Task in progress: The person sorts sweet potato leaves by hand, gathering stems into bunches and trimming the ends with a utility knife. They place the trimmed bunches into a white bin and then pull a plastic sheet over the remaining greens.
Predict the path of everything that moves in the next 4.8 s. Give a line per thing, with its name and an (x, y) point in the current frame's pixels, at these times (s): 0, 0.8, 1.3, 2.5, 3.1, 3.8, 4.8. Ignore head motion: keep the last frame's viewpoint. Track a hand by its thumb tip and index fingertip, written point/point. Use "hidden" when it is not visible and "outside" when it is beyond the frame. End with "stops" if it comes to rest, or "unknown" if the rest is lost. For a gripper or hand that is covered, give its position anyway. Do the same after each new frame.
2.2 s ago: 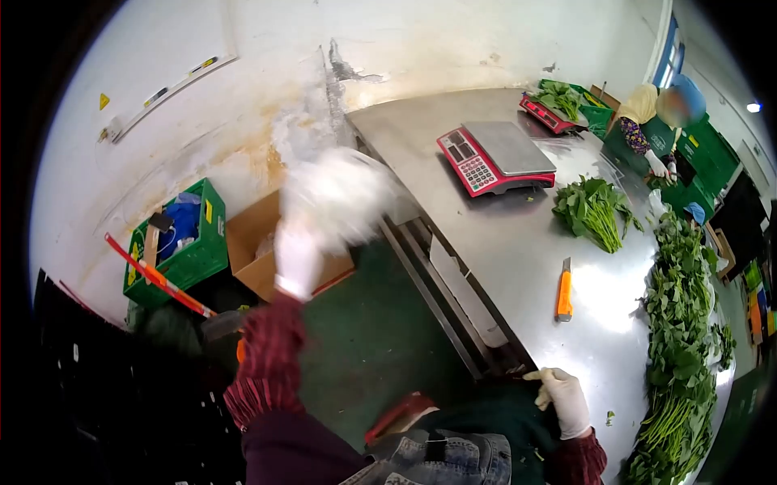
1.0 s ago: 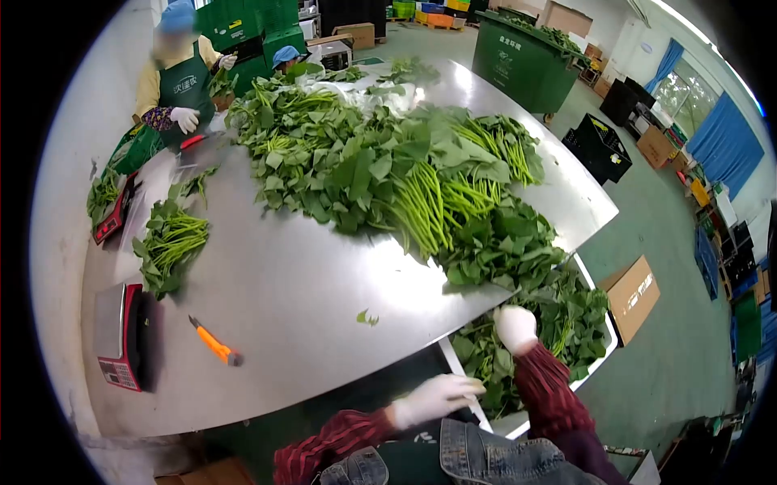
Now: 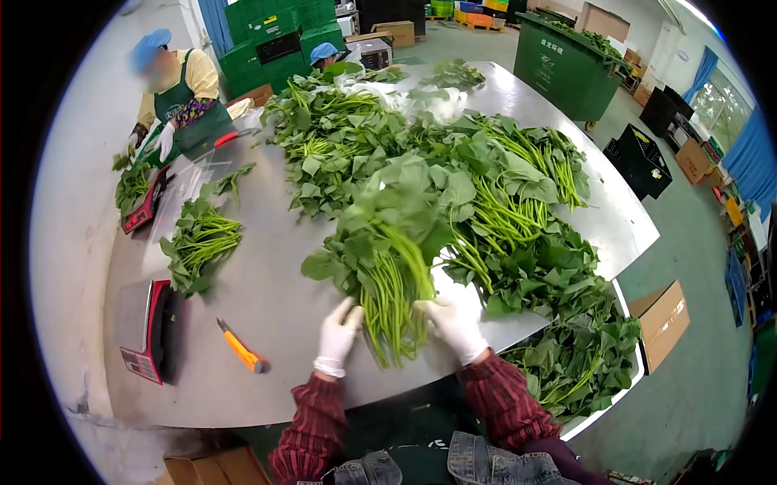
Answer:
large bunch of sweet potato leaves: (395, 236) (337, 285) (343, 296) (316, 309) (331, 278) (328, 297) (339, 303)
loose bundle of sweet potato leaves: (379, 281) hidden hidden (362, 296) stops
sweet potato leaf sprig: hidden hidden hidden hidden hidden (412, 330) (616, 309)
left hand: (357, 308)/(349, 297) (376, 350)/(377, 338) (374, 354)/(380, 339) (345, 317)/(348, 310) (365, 340)/(366, 322) (388, 357)/(386, 331) (399, 357)/(402, 345)
right hand: (421, 307)/(423, 309) (419, 359)/(429, 349) (439, 359)/(442, 361) (497, 307)/(479, 327) (408, 369)/(396, 387) (447, 344)/(442, 355) (556, 354)/(553, 363)

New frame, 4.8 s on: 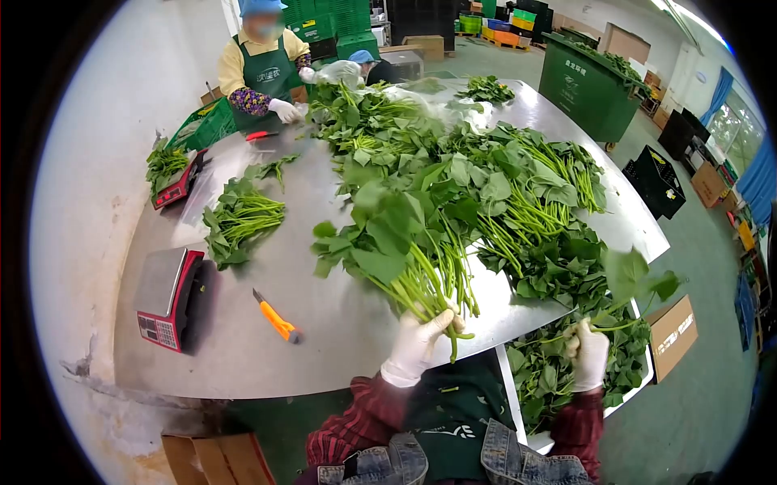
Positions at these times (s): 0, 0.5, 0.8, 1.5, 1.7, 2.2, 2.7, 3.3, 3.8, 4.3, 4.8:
large bunch of sweet potato leaves: (401, 261) (427, 257) (430, 250) (354, 257) (294, 269) (309, 287) (326, 282) (397, 252) (369, 248) (353, 268) (292, 259)
single sweet potato leaf: hidden hidden (485, 240) (595, 356) (607, 333) hidden hidden hidden hidden hidden hidden
left hand: (450, 311)/(452, 302) (450, 320)/(451, 305) (450, 323)/(451, 309) (387, 287)/(398, 276) (345, 281)/(351, 271) (351, 300)/(364, 295) (385, 301)/(392, 298) (437, 303)/(428, 286) (399, 326)/(404, 304) (406, 319)/(420, 298) (345, 298)/(356, 284)
right hand: (578, 328)/(575, 339) (469, 307)/(467, 314) (454, 249)/(448, 267) (575, 360)/(560, 368) (594, 345)/(601, 363) (466, 289)/(481, 287) (540, 261)/(535, 270) (498, 331)/(494, 329) (526, 337)/(532, 347) (471, 339)/(471, 335) (486, 321)/(487, 337)

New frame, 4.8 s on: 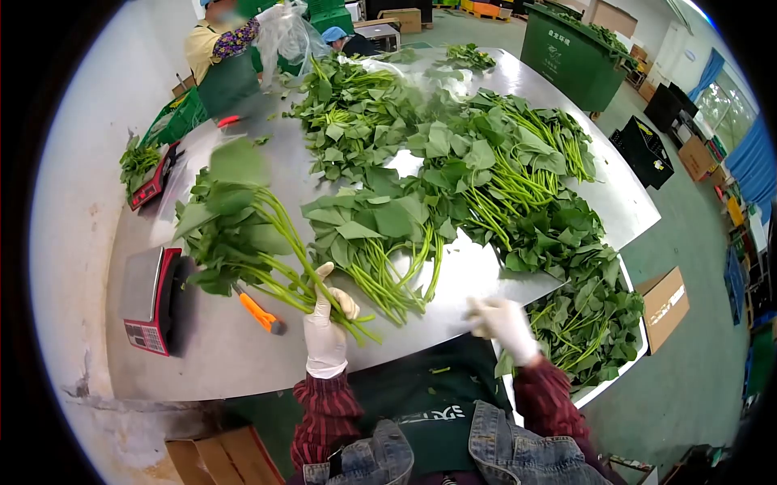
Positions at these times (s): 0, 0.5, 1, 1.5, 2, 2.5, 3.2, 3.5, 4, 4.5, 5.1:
large bunch of sweet potato leaves: (261, 249) (250, 250) (348, 245) (326, 248) (354, 246) (260, 257) (254, 260) (303, 250) (326, 245) (326, 246) (300, 252)
small handful of leafy stems: hidden hidden hidden hidden hidden (455, 222) (459, 205) (478, 238) (413, 235) (447, 214) (466, 168)
left hand: (320, 287)/(331, 269) (335, 290)/(333, 284) (403, 294)/(397, 280) (359, 301)/(373, 291) (387, 308)/(394, 306) (322, 292)/(323, 284) (326, 295)/(323, 291) (373, 294)/(368, 290) (373, 283)/(370, 278) (368, 285)/(364, 282) (367, 284)/(363, 282)
right hand: (476, 300)/(477, 316) (396, 267)/(413, 278) (439, 311)/(434, 306) (527, 311)/(527, 317) (421, 304)/(420, 317) (528, 305)/(534, 313) (453, 253)/(459, 263) (446, 273)/(464, 275) (413, 306)/(428, 306) (493, 270)/(489, 286) (503, 257)/(491, 273)

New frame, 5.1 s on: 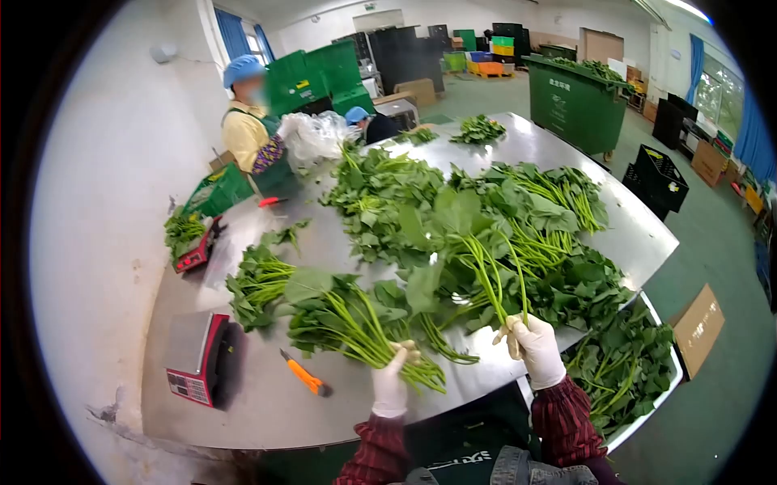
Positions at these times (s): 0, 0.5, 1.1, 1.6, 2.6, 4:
large bunch of sweet potato leaves: (346, 325) (367, 318) (383, 301) (387, 300) (404, 307) (333, 316)
small handful of leafy stems: (476, 249) (461, 261) hidden hidden hidden hidden
left hand: (404, 351)/(400, 349) (433, 347)/(427, 342) (452, 355)/(441, 348) (458, 356)/(441, 351) (439, 358)/(435, 349) (382, 356)/(381, 338)
right hand: (514, 318)/(505, 333) (492, 349)/(483, 353) (476, 354)/(476, 356) (539, 364)/(532, 366) (446, 380)/(447, 374) (555, 375)/(563, 380)

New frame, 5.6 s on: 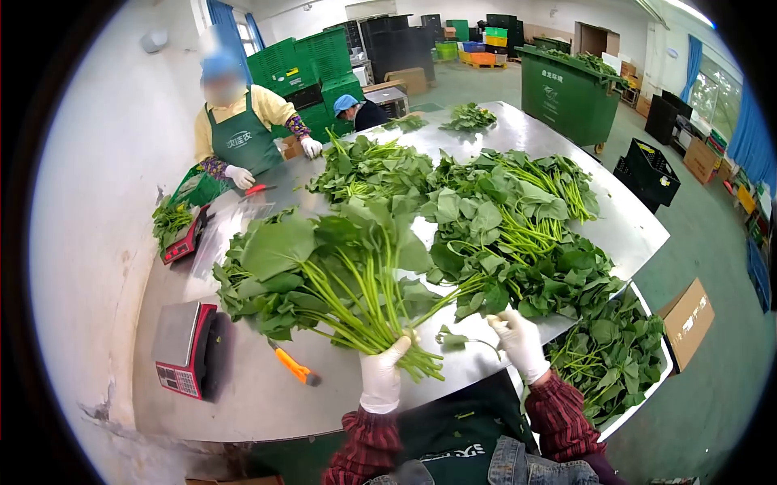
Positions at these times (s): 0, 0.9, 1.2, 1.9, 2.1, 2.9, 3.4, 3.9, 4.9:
large bunch of sweet potato leaves: (346, 285) (328, 313) (290, 314) (305, 308) (353, 285) (349, 300) (339, 297) (357, 304) (337, 279)
left hand: (405, 336)/(400, 327) (365, 349)/(356, 326) (347, 356)/(332, 327) (377, 347)/(362, 331) (409, 337)/(397, 321) (415, 346)/(409, 333) (384, 349)/(376, 321) (397, 360)/(393, 333) (387, 334)/(384, 320)
right hand: (489, 322)/(495, 320) (485, 350)/(498, 334) (472, 304)/(464, 308) (439, 323)/(443, 333) (430, 355)/(438, 356) (442, 340)/(441, 348) (588, 351)/(599, 366) (430, 340)/(437, 340) (579, 333)/(588, 353)

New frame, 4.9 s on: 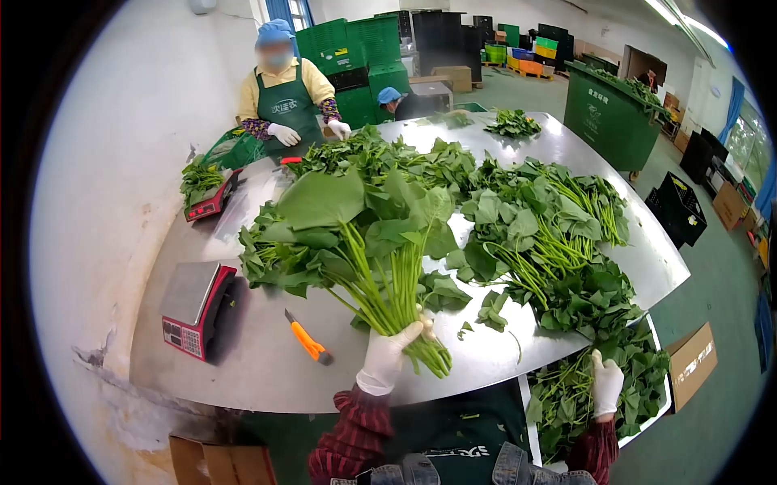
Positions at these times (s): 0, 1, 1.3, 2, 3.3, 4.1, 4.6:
large bunch of sweet potato leaves: (376, 261) (328, 252) (337, 256) (388, 269) (433, 265) (420, 251) (433, 246)
left hand: (418, 323)/(417, 310) (272, 262)/(276, 243) (279, 262)/(283, 244) (318, 269)/(328, 248) (371, 263)/(408, 248) (369, 268)/(397, 250) (382, 264)/(410, 243)
right hand: (594, 353)/(599, 374) (559, 362)/(567, 375) (544, 360)/(550, 367) (459, 270)/(470, 273) (525, 220)/(531, 214) (473, 232)/(481, 228) (435, 277)/(448, 296)

